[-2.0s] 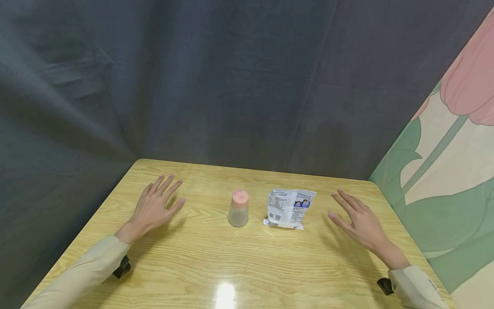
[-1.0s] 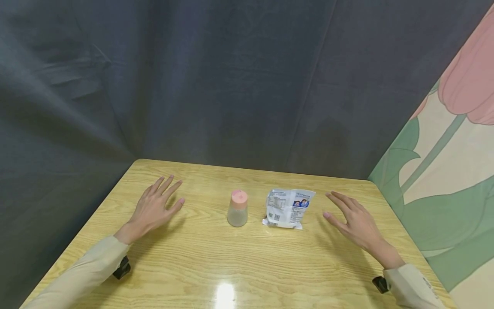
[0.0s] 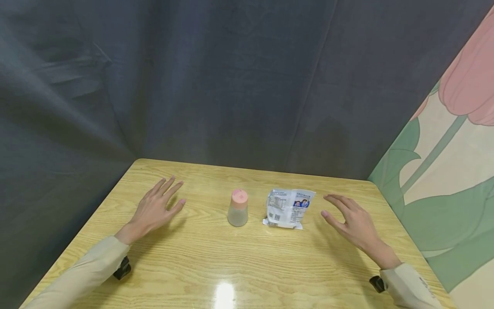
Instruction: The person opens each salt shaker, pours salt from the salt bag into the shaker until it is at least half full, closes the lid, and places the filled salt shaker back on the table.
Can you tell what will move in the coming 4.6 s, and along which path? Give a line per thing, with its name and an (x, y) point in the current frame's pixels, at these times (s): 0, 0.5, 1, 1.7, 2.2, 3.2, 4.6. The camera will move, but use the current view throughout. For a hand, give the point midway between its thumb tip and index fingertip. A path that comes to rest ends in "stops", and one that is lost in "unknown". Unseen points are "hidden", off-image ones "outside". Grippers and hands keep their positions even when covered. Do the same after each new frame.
left hand: (188, 192) (189, 192) (191, 193) (191, 193) (192, 194) (196, 195) (202, 195)
right hand: (329, 206) (327, 208) (324, 208) (321, 209) (318, 208) (307, 210) (295, 211)

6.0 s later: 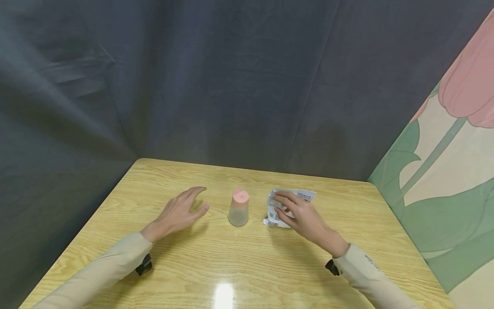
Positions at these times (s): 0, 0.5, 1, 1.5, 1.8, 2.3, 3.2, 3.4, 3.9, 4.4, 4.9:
clear glass salt shaker jar: (239, 215) (239, 215) (239, 215) (239, 215) (239, 215) (239, 215) (238, 222) (238, 223) stops
left hand: (213, 197) (217, 198) (222, 199) (227, 202) (230, 204) (236, 205) (247, 210) (247, 210) (253, 215) stops
right hand: (279, 205) (273, 204) (264, 205) (253, 205) (250, 202) (247, 204) (241, 204) (240, 204) (241, 210) stops

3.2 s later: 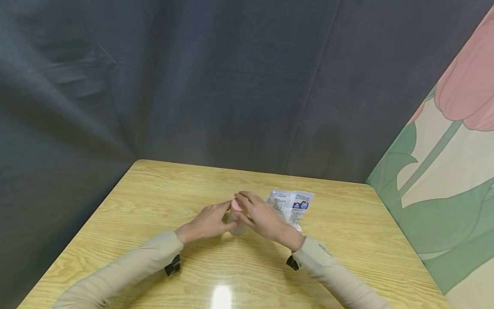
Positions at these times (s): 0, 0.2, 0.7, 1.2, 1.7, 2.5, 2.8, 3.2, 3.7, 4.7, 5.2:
clear glass salt shaker jar: (237, 223) (237, 224) (237, 227) (238, 228) (239, 227) (241, 230) (242, 230) (241, 233) (240, 228) stops
pink salt shaker lid: (238, 206) (238, 206) (239, 209) (239, 209) (239, 209) (242, 213) (242, 213) (241, 216) (242, 211) stops
left hand: (245, 211) (246, 212) (252, 217) (251, 215) (252, 217) (256, 218) (256, 219) (255, 227) (256, 218) stops
right hand: (240, 205) (239, 205) (240, 212) (240, 212) (241, 211) (248, 213) (247, 213) (243, 219) (241, 211) (241, 210) (244, 208)

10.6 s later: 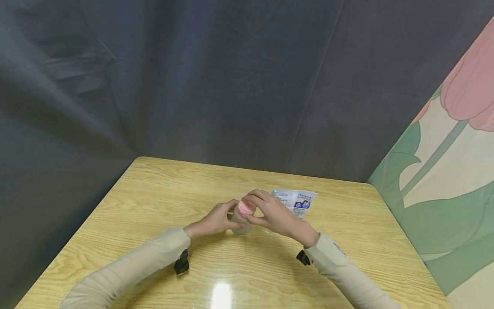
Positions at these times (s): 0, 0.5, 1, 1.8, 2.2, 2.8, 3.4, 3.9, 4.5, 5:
pink salt shaker lid: (246, 209) (247, 208) (250, 209) (254, 211) (256, 213) (261, 216) (261, 222) (263, 227) (268, 235) (272, 242)
right hand: (248, 210) (250, 210) (252, 212) (255, 214) (257, 215) (261, 218) (263, 223) (265, 227) (270, 234) (274, 242)

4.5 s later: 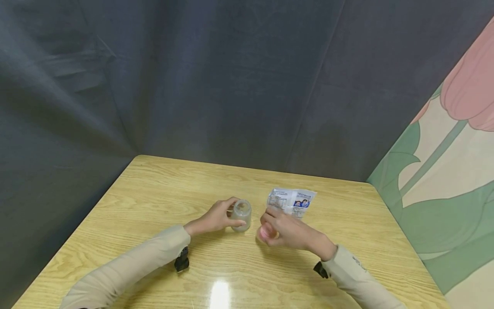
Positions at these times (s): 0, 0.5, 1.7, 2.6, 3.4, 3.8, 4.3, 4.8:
pink salt shaker lid: (267, 233) (272, 241) (272, 245) stops
right hand: (269, 233) (274, 241) (274, 244) (275, 230) (283, 213) (287, 204) (292, 195) (300, 190)

